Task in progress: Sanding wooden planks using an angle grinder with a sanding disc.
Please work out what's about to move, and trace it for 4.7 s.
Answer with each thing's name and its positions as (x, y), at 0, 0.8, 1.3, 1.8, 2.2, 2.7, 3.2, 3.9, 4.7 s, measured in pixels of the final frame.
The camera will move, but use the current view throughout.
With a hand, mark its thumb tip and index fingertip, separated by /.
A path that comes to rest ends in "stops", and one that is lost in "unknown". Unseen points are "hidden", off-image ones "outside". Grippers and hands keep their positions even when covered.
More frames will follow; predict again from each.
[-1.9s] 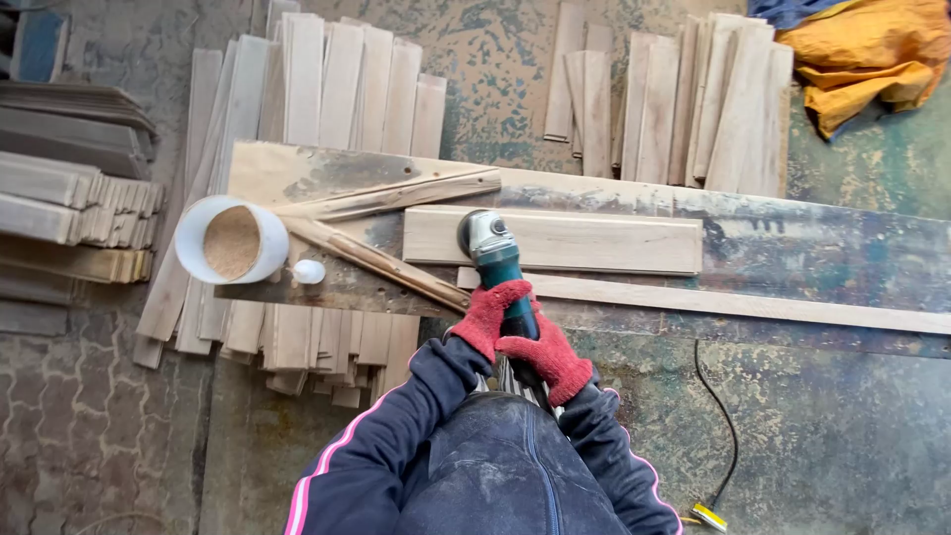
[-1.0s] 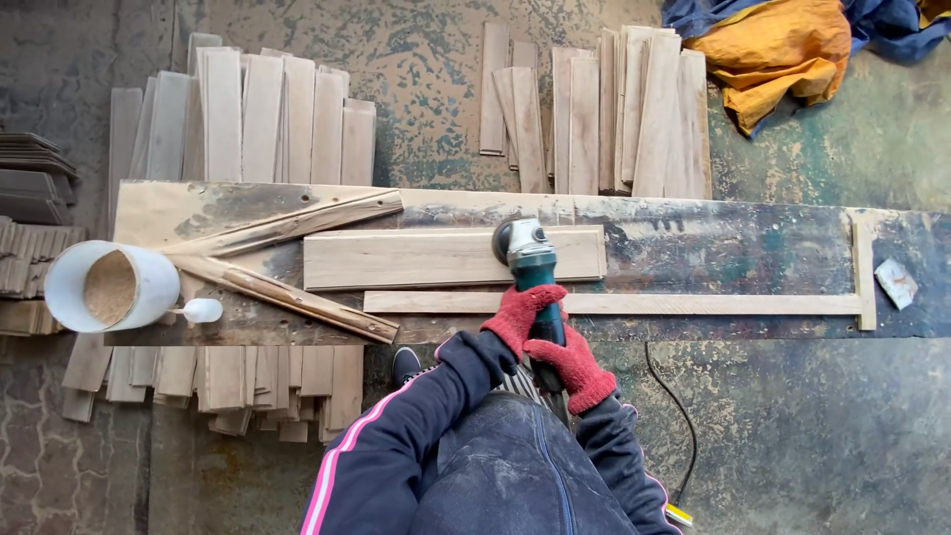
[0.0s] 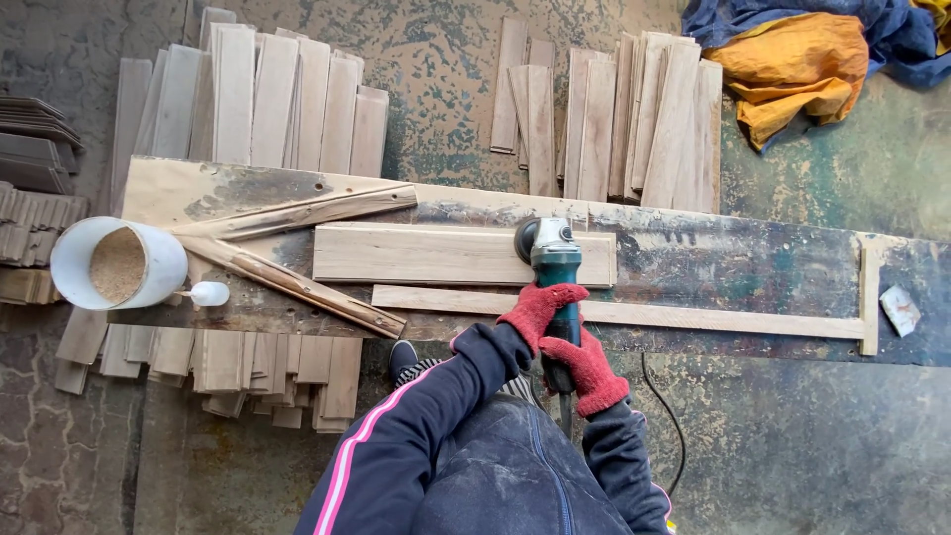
teal angle grinder with sanding disc: (556, 279) (567, 289) (506, 286) (385, 284) (457, 280) (606, 291) (601, 289) (539, 295) (762, 481)
short pale wooden plank: (465, 256) (465, 256) (465, 256) (465, 256) (465, 256) (465, 256) (465, 256) (465, 256) (472, 227)
left hand: (578, 291)/(566, 289) (591, 304)/(578, 298) (530, 302)/(521, 297) (412, 289)/(408, 287) (484, 292)/(477, 291) (627, 312)/(610, 303) (621, 306)/(606, 300) (572, 314)/(560, 312) (488, 257)/(470, 176)
right hand: (540, 343)/(555, 341) (550, 352)/(565, 351) (495, 355)/(510, 350) (386, 354)/(408, 343) (448, 351)/(466, 343) (577, 352)/(588, 347) (580, 350)/(590, 348) (532, 373)/(546, 367) (685, 511)/(704, 455)

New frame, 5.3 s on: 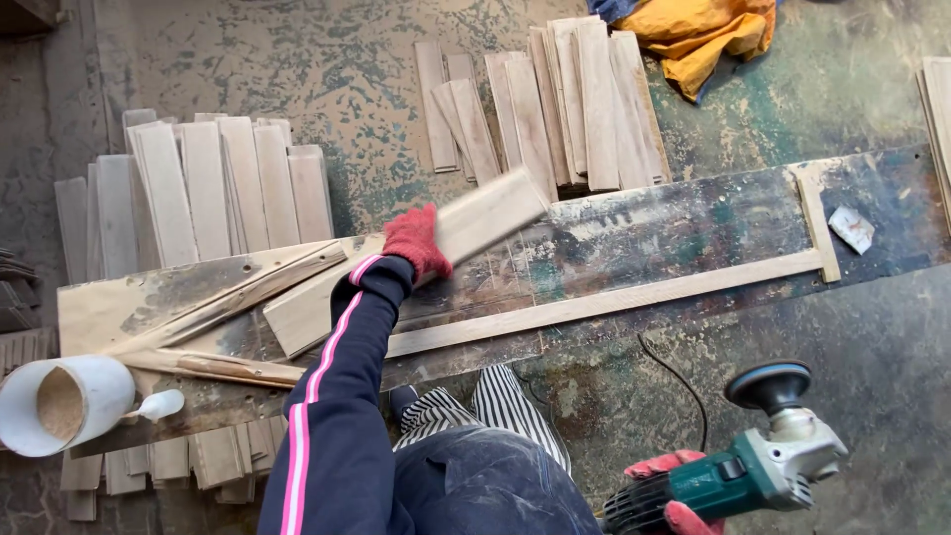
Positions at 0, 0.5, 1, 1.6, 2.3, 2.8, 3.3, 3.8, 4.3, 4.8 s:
teal angle grinder with sanding disc: (736, 468) (751, 445) (697, 374) (692, 373) hidden hidden (663, 359) (674, 375) (520, 361) (354, 370)
short pale wooden plank: (409, 259) (518, 158) (421, 303) (388, 298) (390, 293) (399, 297) (392, 290) (392, 298) (394, 308) (394, 308)
left hand: (443, 272)/(429, 221) (519, 168)/(493, 173) (367, 313)/(379, 317) (361, 335)/(362, 369) (551, 281)/(515, 231) (556, 275)/(523, 249) (557, 270)/(520, 239) (559, 268)/(525, 227) (546, 407)/(548, 374) (382, 410)/(384, 395)
right hand: (673, 511)/(687, 454) (693, 491)/(695, 433) (664, 437)/(653, 379) (667, 446)/(650, 386) unknown

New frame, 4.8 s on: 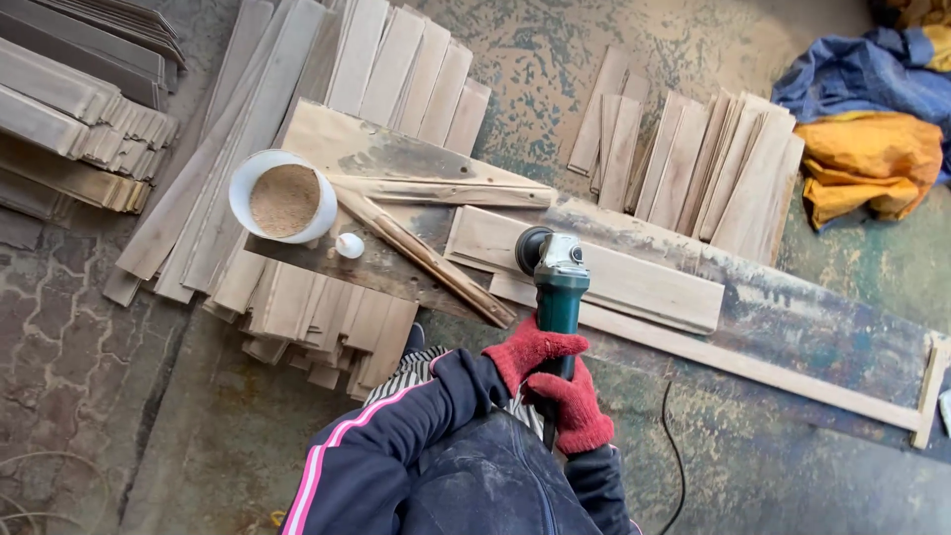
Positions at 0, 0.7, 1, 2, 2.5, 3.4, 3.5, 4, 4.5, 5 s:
teal angle grinder with sanding disc: (557, 302) (558, 289) (555, 285) (527, 272) (484, 266) (536, 285) (522, 281) (484, 263) (519, 274) (527, 273)
left hand: (579, 347)/(570, 336) (577, 333)/(567, 315) (574, 328)/(563, 310) (550, 312)/(539, 295) (507, 298)/(500, 287) (549, 319)/(543, 306) (539, 314)/(533, 300) (508, 290)/(500, 279) (538, 306)/(531, 294) (547, 310)/(539, 296)
right hand: (538, 385)/(539, 362) (517, 353)/(537, 344) (513, 349)/(535, 339) (495, 338)/(514, 327) (455, 334)/(477, 321) (491, 344)/(513, 339) (483, 341)/(506, 333) (460, 333)/(482, 317) (489, 339)/(510, 327) (496, 338)/(517, 328)

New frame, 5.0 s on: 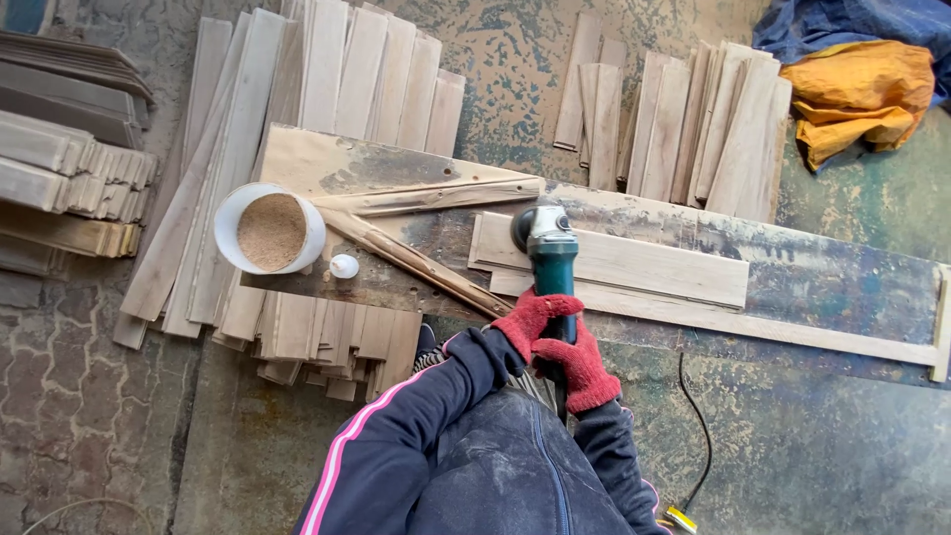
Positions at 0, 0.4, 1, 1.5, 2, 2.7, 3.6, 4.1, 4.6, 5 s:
teal angle grinder with sanding disc: (551, 272) (595, 278) (521, 270) (603, 281) (554, 276) (594, 282) (566, 282) (539, 284) (553, 282) (563, 285)
left hand: (577, 306)/(565, 291) (608, 310)/(598, 297) (551, 300)/(540, 291) (616, 314)/(607, 302) (577, 300)/(567, 289) (611, 307)/(598, 294) (585, 304)/(574, 294) (568, 307)/(555, 297) (578, 305)/(565, 296) (588, 303)/(575, 296)
right hand: (531, 344)/(550, 330) (558, 342)/(578, 333) (512, 347)/(530, 328) (560, 347)/(581, 337) (538, 353)/(557, 339) (560, 352)/(579, 342) (535, 355)/(554, 346) (528, 359)/(544, 350) (535, 357)/(553, 350) (547, 357)/(565, 350)

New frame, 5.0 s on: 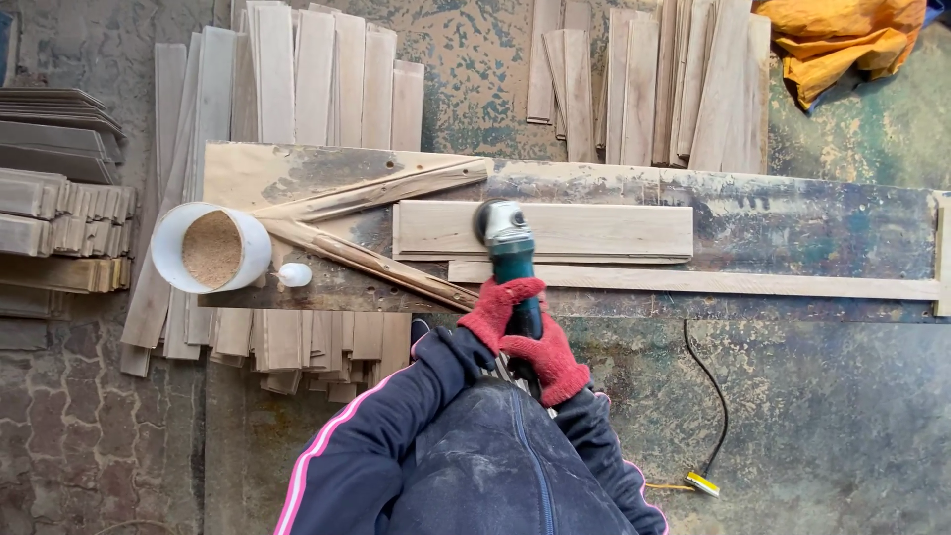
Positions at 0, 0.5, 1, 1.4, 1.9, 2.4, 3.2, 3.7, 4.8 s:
teal angle grinder with sanding disc: (513, 266) (568, 273) (465, 265) (461, 261) (497, 260) (473, 267) (511, 247) (455, 250) (446, 247)
left hand: (542, 282)/(532, 276) (592, 293)/(580, 287) (498, 275)/(484, 274) (492, 272)/(484, 267) (528, 280)/(520, 271) (509, 285)/(498, 279) (540, 267)/(529, 259) (486, 261)/(479, 258) (477, 258)/(470, 254)
right hand: (496, 341)/(518, 331) (546, 347)/(563, 341) (465, 345)/(484, 332) (458, 343)/(477, 327) (483, 338)/(502, 325) (463, 344)/(484, 325) (490, 323)/(510, 313) (456, 330)/(475, 315) (454, 328)/(473, 313)

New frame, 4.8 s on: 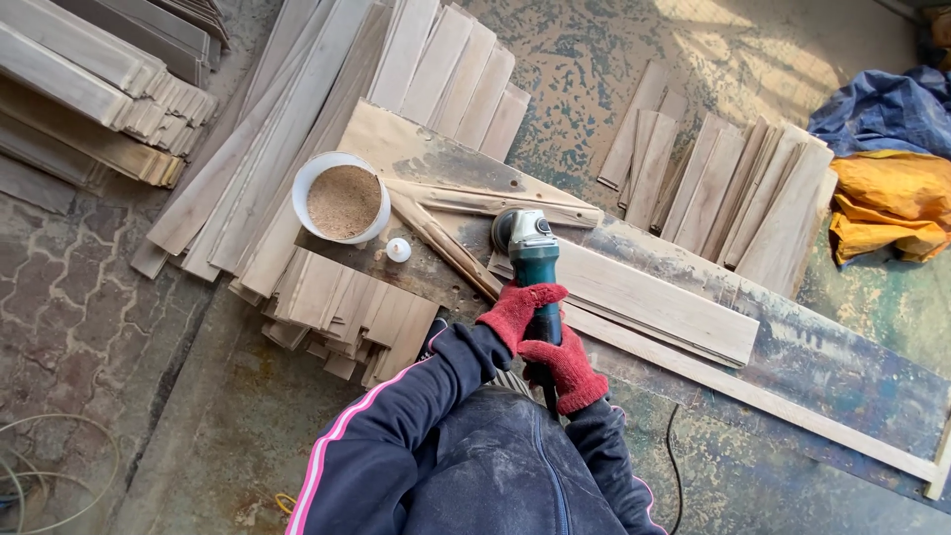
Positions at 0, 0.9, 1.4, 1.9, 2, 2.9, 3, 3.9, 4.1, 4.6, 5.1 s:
teal angle grinder with sanding disc: (533, 270) (583, 292) (539, 284) (633, 325) (631, 323) (548, 289) (551, 288) (628, 319) (647, 327) (575, 293) (565, 298)
left hand: (559, 292)/(548, 285) (601, 319)/(588, 310) (564, 307)/(550, 298) (644, 352)/(631, 338) (642, 353)/(630, 338) (570, 312)/(558, 304) (571, 312)/(559, 303) (638, 343)/(630, 333) (658, 355)/(644, 344) (596, 317)/(583, 308) (588, 322)/(575, 314)
right hand: (519, 350)/(535, 341) (547, 359)/(563, 356) (520, 359)/(537, 351) (578, 374)/(590, 376) (575, 374)/(588, 376) (521, 359)/(536, 354) (522, 359)/(538, 354) (585, 372)/(599, 372) (592, 374)/(607, 374) (545, 361)/(560, 358) (542, 369)/(556, 363)

